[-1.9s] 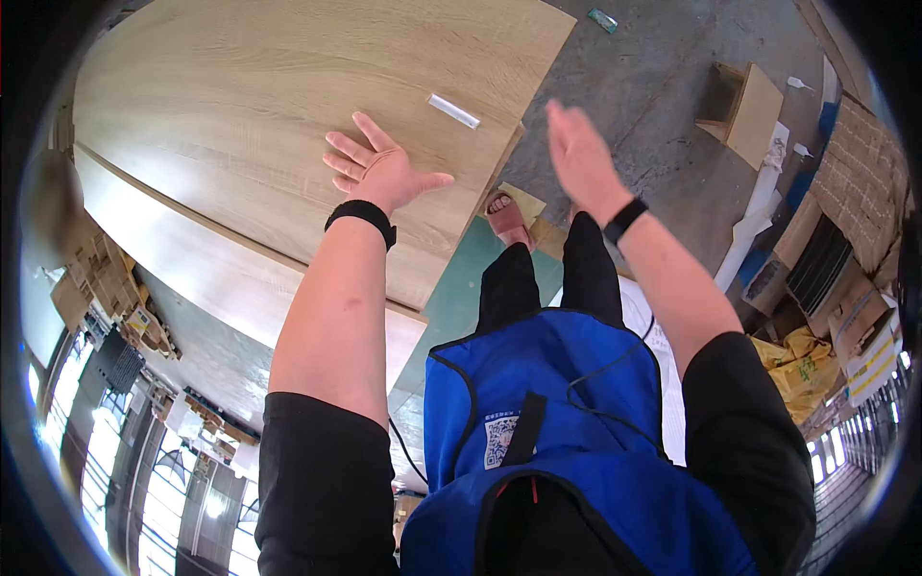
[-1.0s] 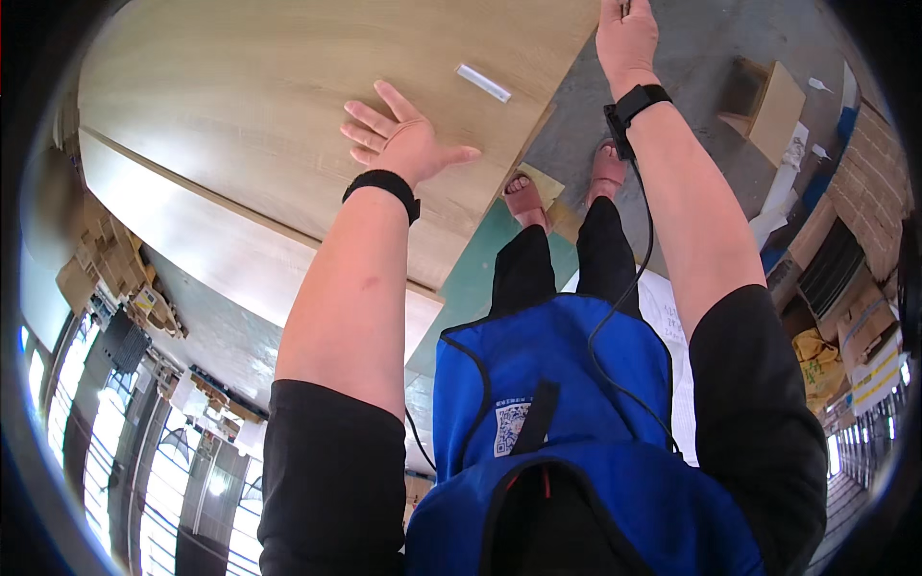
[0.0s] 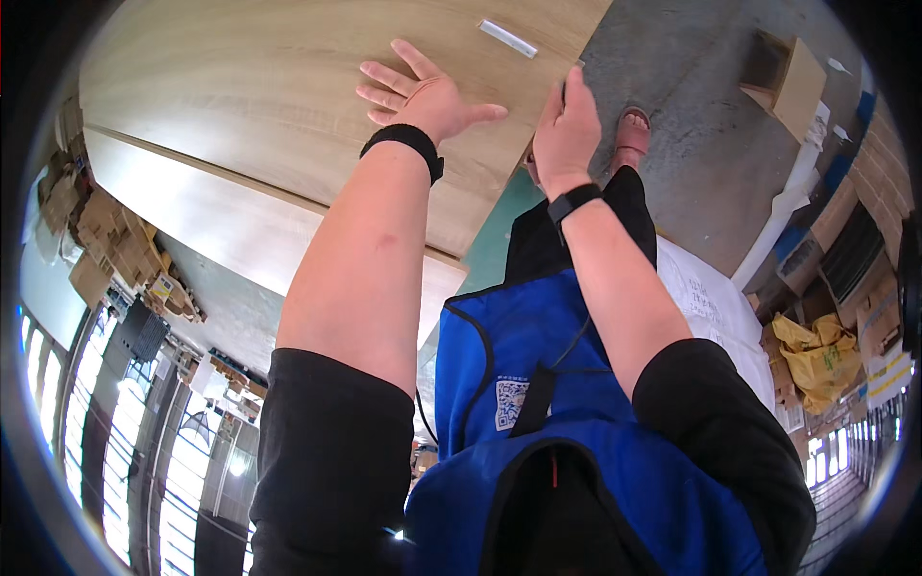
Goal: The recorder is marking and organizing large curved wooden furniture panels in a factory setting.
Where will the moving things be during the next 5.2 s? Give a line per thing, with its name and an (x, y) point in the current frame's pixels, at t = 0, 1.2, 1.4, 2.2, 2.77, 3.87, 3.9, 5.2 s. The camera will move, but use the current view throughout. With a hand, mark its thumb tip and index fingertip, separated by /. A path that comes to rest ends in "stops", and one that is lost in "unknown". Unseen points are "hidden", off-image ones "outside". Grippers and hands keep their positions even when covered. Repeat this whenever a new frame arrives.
small white marker: (509, 37) (509, 37) (509, 37) (509, 37) (509, 37) outside outside outside
right hand: (549, 92)/(564, 69) (559, 100)/(593, 86) (563, 95)/(589, 77) outside (549, 50)/(538, 22) outside outside outside

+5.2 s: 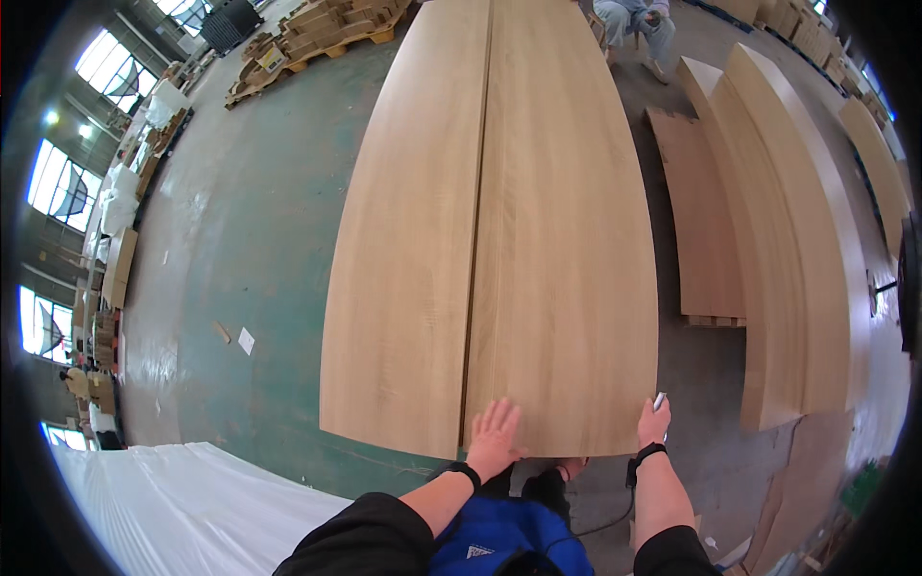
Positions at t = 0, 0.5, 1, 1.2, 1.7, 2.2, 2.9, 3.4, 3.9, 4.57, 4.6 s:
small white marker: (658, 400) (634, 418) (449, 439) (457, 438) (457, 431) (448, 432) (438, 430) (437, 430) (436, 428) (466, 439) (476, 446)
long light wood panel: (413, 202) (413, 202) (406, 239) (411, 208) (420, 204) (426, 196) (421, 203) (419, 214) (415, 221) (418, 266) (394, 199)
left hand: (519, 451)/(511, 407) (362, 417)/(332, 417) (318, 411)/(324, 414) (335, 403)/(348, 413) (333, 399)/(345, 412) (342, 341)/(346, 340) (340, 334)/(341, 330) (338, 332)/(338, 329) (338, 330)/(336, 328) (338, 326)/(325, 315) (338, 322)/(323, 307)
right hand: (649, 397)/(658, 391) (625, 411)/(630, 405) (438, 441)/(451, 427) (455, 443)/(471, 432) (457, 436)/(470, 426) (448, 437)/(463, 428) (441, 435)/(456, 426) (438, 438)/(454, 426) (437, 437)/(454, 426) (461, 440)/(478, 434) (474, 441)/(489, 438)

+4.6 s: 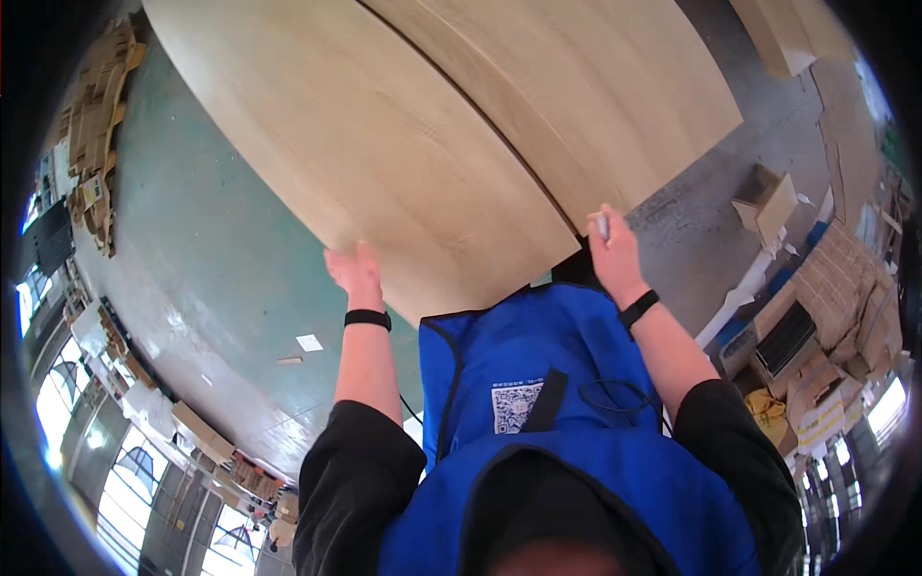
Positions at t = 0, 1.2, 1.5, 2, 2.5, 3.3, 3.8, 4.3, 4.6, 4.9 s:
small white marker: (602, 226) (744, 135) (753, 131) (752, 130) (757, 124) (627, 187) (572, 181) (562, 209) (556, 224) (552, 233)
long light wood panel: (583, 69) outside outside outside outside (332, 40) (399, 163) (403, 174) (384, 166) (366, 147)
left hand: (357, 241)/(330, 245) (581, 185)/(576, 203) (585, 189)/(585, 206) (614, 199)/(595, 209) (583, 212)/(566, 216) (445, 270)/(438, 279) (423, 289)/(414, 286) (417, 297)/(403, 294) (417, 309)/(407, 299) (413, 312)/(410, 310)
right hand: (592, 223)/(601, 208) (735, 125)/(731, 128) (745, 122)/(744, 122) (745, 126)/(748, 122) (748, 121)/(748, 117) (618, 189)/(625, 182) (564, 184)/(572, 169) (557, 209)/(562, 193) (554, 224)/(558, 208) (552, 234)/(557, 215)

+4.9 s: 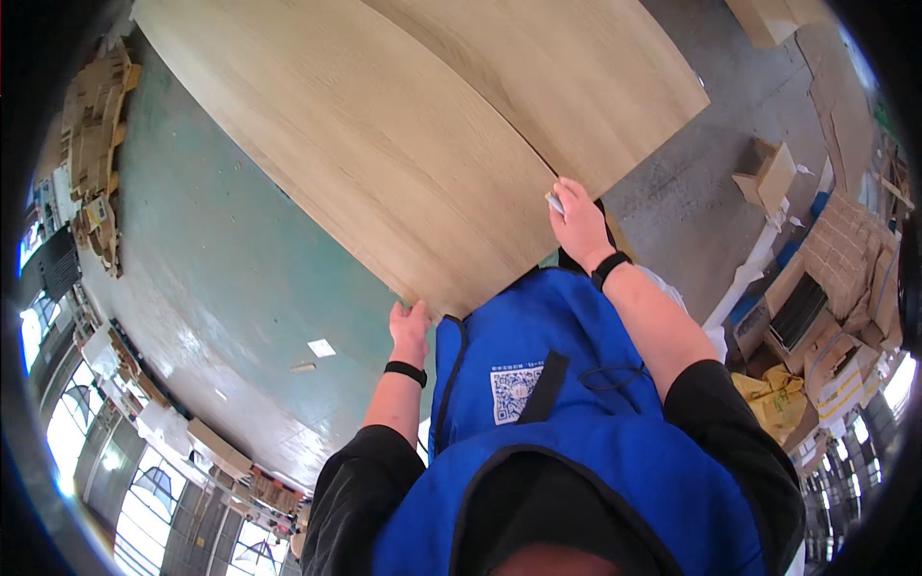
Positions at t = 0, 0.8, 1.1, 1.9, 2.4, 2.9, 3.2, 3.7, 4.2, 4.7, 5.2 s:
small white marker: (555, 204) (553, 213) (553, 210) (749, 215) (821, 225) (851, 178) (854, 129) (845, 73) (822, 54) (810, 39) (806, 36)
long light wood panel: (367, 137) (336, 116) (332, 103) (302, 72) stops
left hand: (423, 299)/(421, 298) (440, 312)/(438, 319) (439, 310)/(436, 320) (546, 234)/(533, 248) (720, 95)/(710, 107) (764, 31)/(757, 38) (778, 23)/(772, 28) (796, 56)/(792, 61) (761, 56)/(757, 64) (783, 58)/(767, 24) (773, 55)/(761, 23)
right hand: (554, 205)/(558, 186) (554, 217)/(557, 201) (557, 215)/(558, 200) (743, 217)/(744, 216) (815, 220)/(814, 225) (845, 174)/(844, 175) (850, 126)/(849, 130) (841, 71)/(839, 74) (817, 50)/(814, 49) (805, 35)/(806, 32) (805, 33)/(806, 30)

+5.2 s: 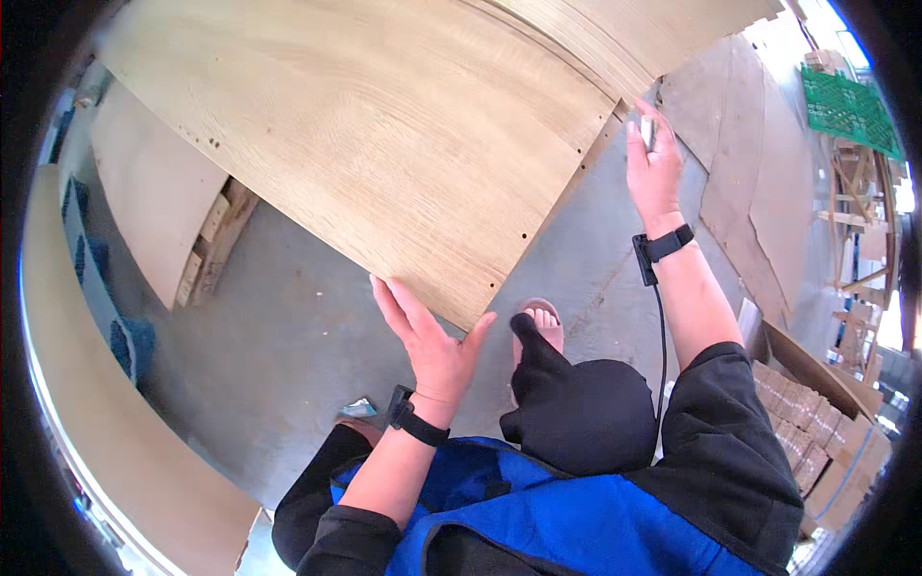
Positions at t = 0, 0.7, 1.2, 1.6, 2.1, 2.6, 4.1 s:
small white marker: (647, 132) (549, 196) (528, 239) (520, 154) (495, 169) (490, 193) (477, 222)
long wood panel with drilled holes: (382, 115) (290, 123) (233, 148) (215, 146) (186, 151) (194, 153) (179, 138)
left hand: (488, 318)/(389, 275) (402, 346)/(396, 339) (330, 387)/(350, 387) (361, 348)/(371, 344) (348, 346)/(352, 335) (346, 345)/(350, 337) (347, 378)/(357, 354)
right hand: (639, 126)/(646, 108) (550, 195)/(550, 163) (526, 249)/(515, 228) (531, 171)/(522, 156) (498, 178)/(490, 163) (503, 196)/(493, 186) (489, 227)/(486, 219)

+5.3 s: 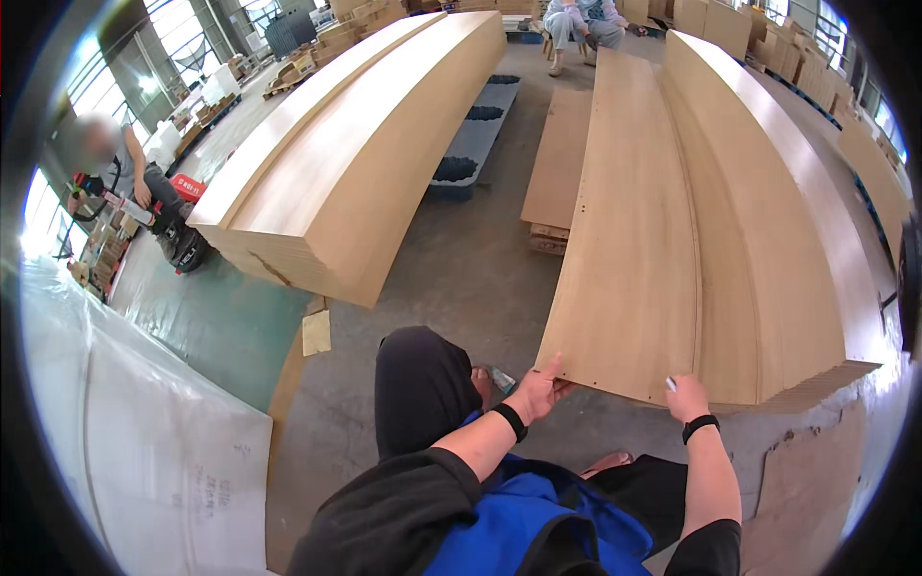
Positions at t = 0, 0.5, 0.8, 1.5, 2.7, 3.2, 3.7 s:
small white marker: (670, 383) (685, 373) (700, 363) (815, 368) hidden hidden (823, 357)
long wood panel with drilled holes: (637, 209) (634, 204) (658, 194) (725, 238) (702, 187) (702, 193) (702, 202)
left hand: (559, 354)/(569, 357) (600, 342)/(592, 327) (681, 341)/(647, 286) (737, 392)/(744, 343) (658, 371)/(659, 376) (631, 329)/(631, 329) (632, 351)/(633, 356)
right hand: (670, 392)/(672, 388) (675, 379)/(678, 380) (688, 359)/(692, 345) (803, 357)/(814, 348) unknown

